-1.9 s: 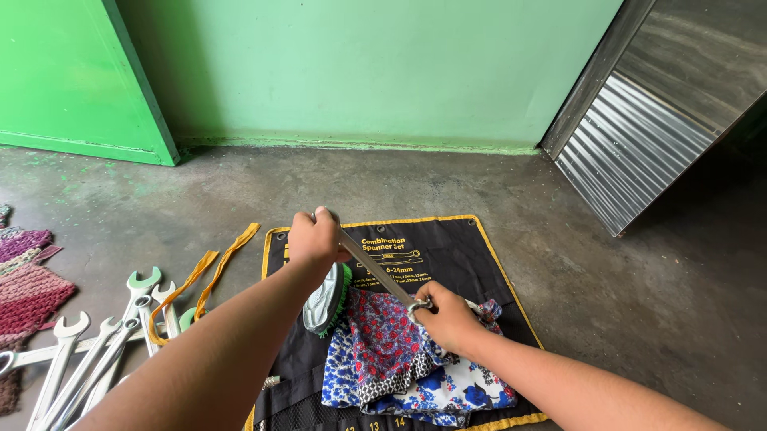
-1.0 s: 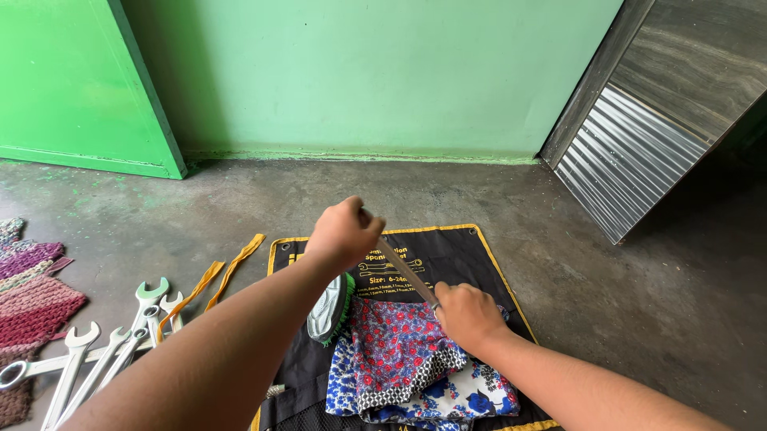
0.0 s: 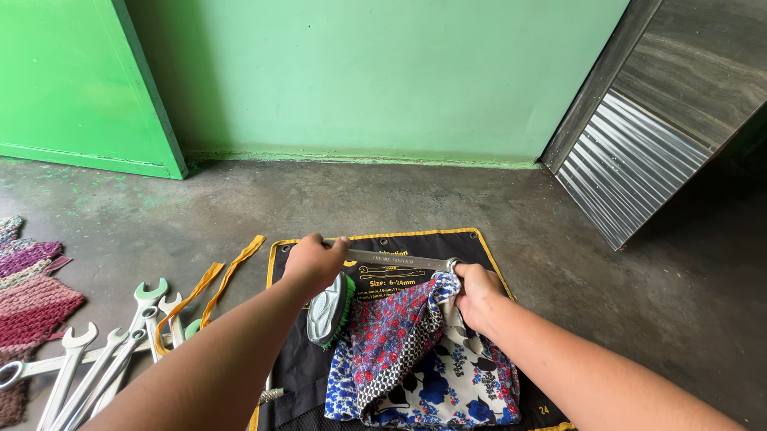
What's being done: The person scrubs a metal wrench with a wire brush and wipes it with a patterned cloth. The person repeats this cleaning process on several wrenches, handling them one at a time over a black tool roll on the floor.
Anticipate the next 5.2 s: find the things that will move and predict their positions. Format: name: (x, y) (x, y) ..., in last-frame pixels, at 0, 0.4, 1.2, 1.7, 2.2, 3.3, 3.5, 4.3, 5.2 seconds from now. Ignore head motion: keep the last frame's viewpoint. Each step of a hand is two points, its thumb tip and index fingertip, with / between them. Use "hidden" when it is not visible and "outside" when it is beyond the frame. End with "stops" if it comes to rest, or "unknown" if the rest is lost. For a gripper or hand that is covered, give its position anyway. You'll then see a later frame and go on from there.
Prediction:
silver combination wrench: (386, 257) (388, 259) (391, 266) (383, 252) (392, 261) (389, 268) (389, 267) (384, 270) (307, 247)
left hand: (345, 240)/(328, 257) (344, 237)/(327, 249) (357, 231)/(337, 240) (347, 221)/(332, 231) (348, 241)/(344, 261) (346, 257)/(344, 277) (345, 255)/(345, 274) (373, 264)/(337, 288) (283, 250)/(271, 282)
right hand: (456, 267)/(447, 269) (452, 269)/(450, 272) (452, 302)/(447, 284) (452, 282)/(442, 277) (461, 266)/(453, 262) (454, 262)/(451, 258) (453, 261)/(451, 251) (442, 279)/(436, 284) (349, 299)/(359, 290)

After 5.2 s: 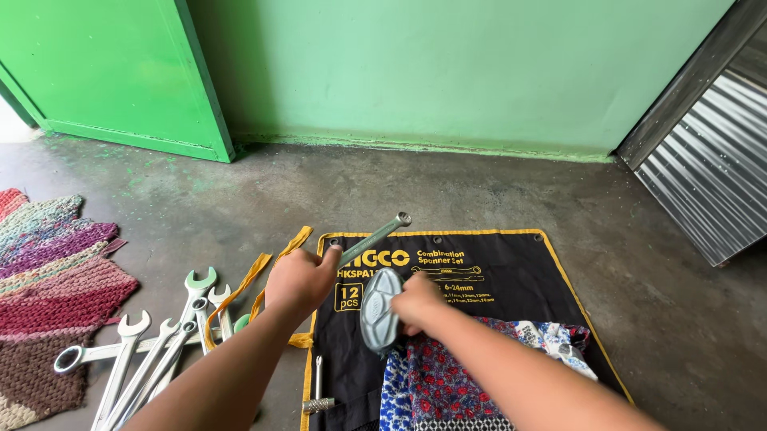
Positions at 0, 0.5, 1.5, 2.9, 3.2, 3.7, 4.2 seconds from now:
silver combination wrench: (361, 247) (425, 314) (461, 342) (439, 369) (449, 356) (467, 329) (455, 357)
oval gray scrub brush with green bristles: (381, 310) (531, 330) (471, 383) (476, 344) (500, 305) (469, 375) (509, 313)
left hand: (337, 250)/(323, 282) (404, 311)/(384, 336) (431, 410)/(429, 403) (423, 402)/(427, 394) (424, 401)/(428, 393) (422, 404)/(426, 396) (427, 401)/(432, 392)
right hand: (400, 302)/(410, 292) (548, 323)/(543, 310) (474, 430)/(452, 362) (476, 390)/(460, 326) (492, 337)/(491, 282) (460, 420)/(450, 347) (498, 346)/(494, 298)

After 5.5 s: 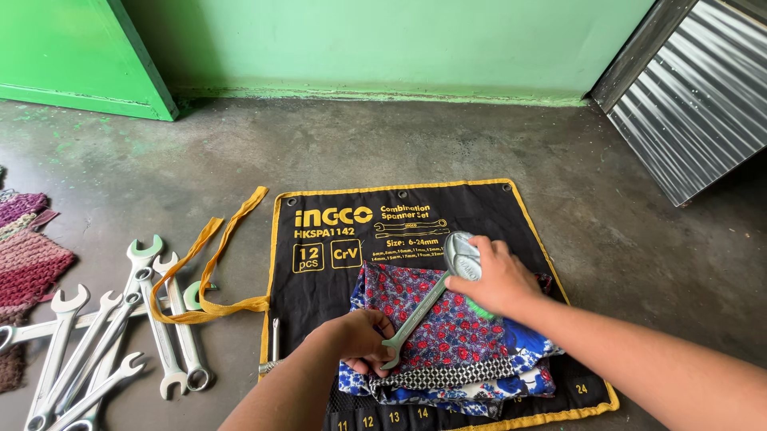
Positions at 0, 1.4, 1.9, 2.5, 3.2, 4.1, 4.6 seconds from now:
silver combination wrench: (418, 315) (421, 312) (439, 282) (422, 314) (405, 292) (421, 334) (428, 311)
floral patterned cloth: (446, 339) (446, 339) (446, 339) (446, 339) (446, 339) (447, 409) outside
oval gray scrub brush with green bristles: (466, 263) (492, 256) (400, 322) (509, 242) (472, 238) stops
left hand: (391, 353)/(391, 341) (387, 359)/(389, 343) (380, 364)/(389, 342) (397, 356)/(394, 347) (372, 294)/(362, 307) (385, 318)/(368, 322) (410, 341)/(391, 328)
right hand: (445, 286)/(473, 242) (455, 259)/(516, 242) (379, 343)/(417, 294) (480, 239)/(534, 214) (434, 295)/(445, 255) (505, 287)/(510, 267) (430, 317)/(412, 296)

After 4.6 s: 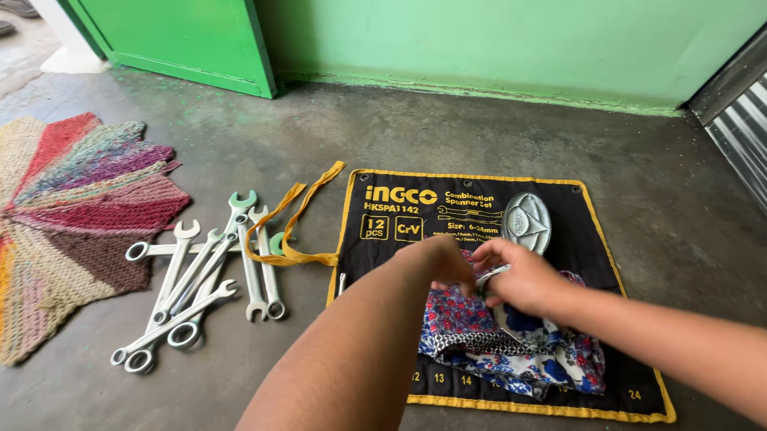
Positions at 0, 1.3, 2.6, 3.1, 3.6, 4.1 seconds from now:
silver combination wrench: (487, 277) (459, 298) (484, 307) stops
floral patterned cloth: (509, 332) (494, 297) (511, 309) stops
left hand: (467, 300)/(449, 288) (438, 294)/(435, 284) (456, 304)/(436, 283) stops
right hand: (490, 279)/(474, 259) (486, 307)/(503, 297) (531, 323)/(535, 308) (529, 319)/(532, 308) (525, 319)/(530, 311) (531, 320)/(530, 312)

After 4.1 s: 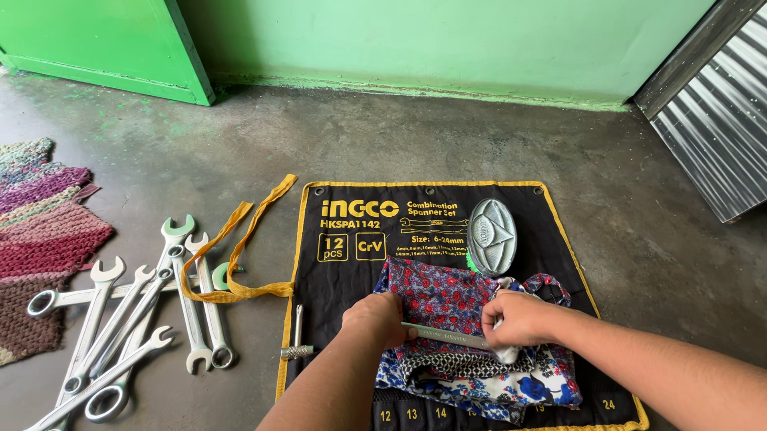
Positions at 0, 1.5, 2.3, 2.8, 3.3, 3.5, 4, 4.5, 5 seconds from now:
silver combination wrench: (446, 336) (498, 295) (501, 244) (500, 255) (470, 267) (473, 276) (473, 274) (467, 273) (459, 273)
floral patterned cloth: (470, 341) (479, 335) (476, 351) (488, 353) (476, 343) (476, 343) (468, 341) (476, 343) (477, 346)
left hand: (417, 338)/(397, 320) (463, 298)/(453, 318) (470, 269)/(474, 273) (488, 293)/(493, 292) (464, 315)/(468, 305) (467, 344)/(470, 325) (471, 345)/(471, 326) (472, 344)/(473, 325) (473, 345)/(469, 316)
right hand: (495, 349)/(494, 338) (529, 271)/(543, 282) (512, 295)/(499, 286) (501, 320)/(490, 301) (514, 312)/(503, 294) (496, 311)/(492, 298) (483, 327)/(480, 311) (487, 304)/(485, 309) (508, 326)/(498, 320)

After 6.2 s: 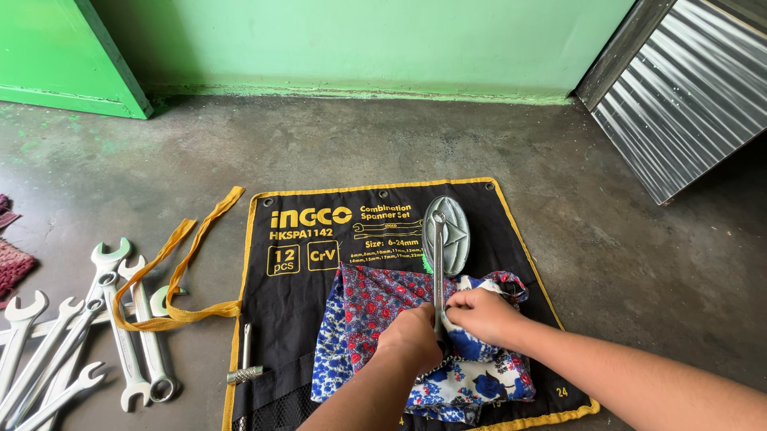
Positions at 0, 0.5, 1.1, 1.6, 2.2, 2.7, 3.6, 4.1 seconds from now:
silver combination wrench: (437, 275) (439, 275) (439, 274) (440, 274) (442, 274) (439, 274) (418, 267) (404, 265)
floral patterned cloth: (425, 350) (429, 345) (427, 346) (428, 345) (428, 346) (428, 346) (430, 353) (438, 361)
left hand: (436, 349)/(431, 319) (430, 348)/(431, 318) (431, 350)/(431, 322) (429, 352)/(432, 321) (431, 349)/(433, 322) (430, 352)/(432, 328) (447, 298)/(434, 295) (443, 286)/(433, 293)
right hand: (448, 314)/(445, 318) (444, 318)/(439, 320) (451, 316)/(439, 315) (446, 329)/(439, 323) (446, 319)/(438, 319) (446, 335)/(437, 322) (460, 309)/(454, 306) (468, 321)/(471, 307)

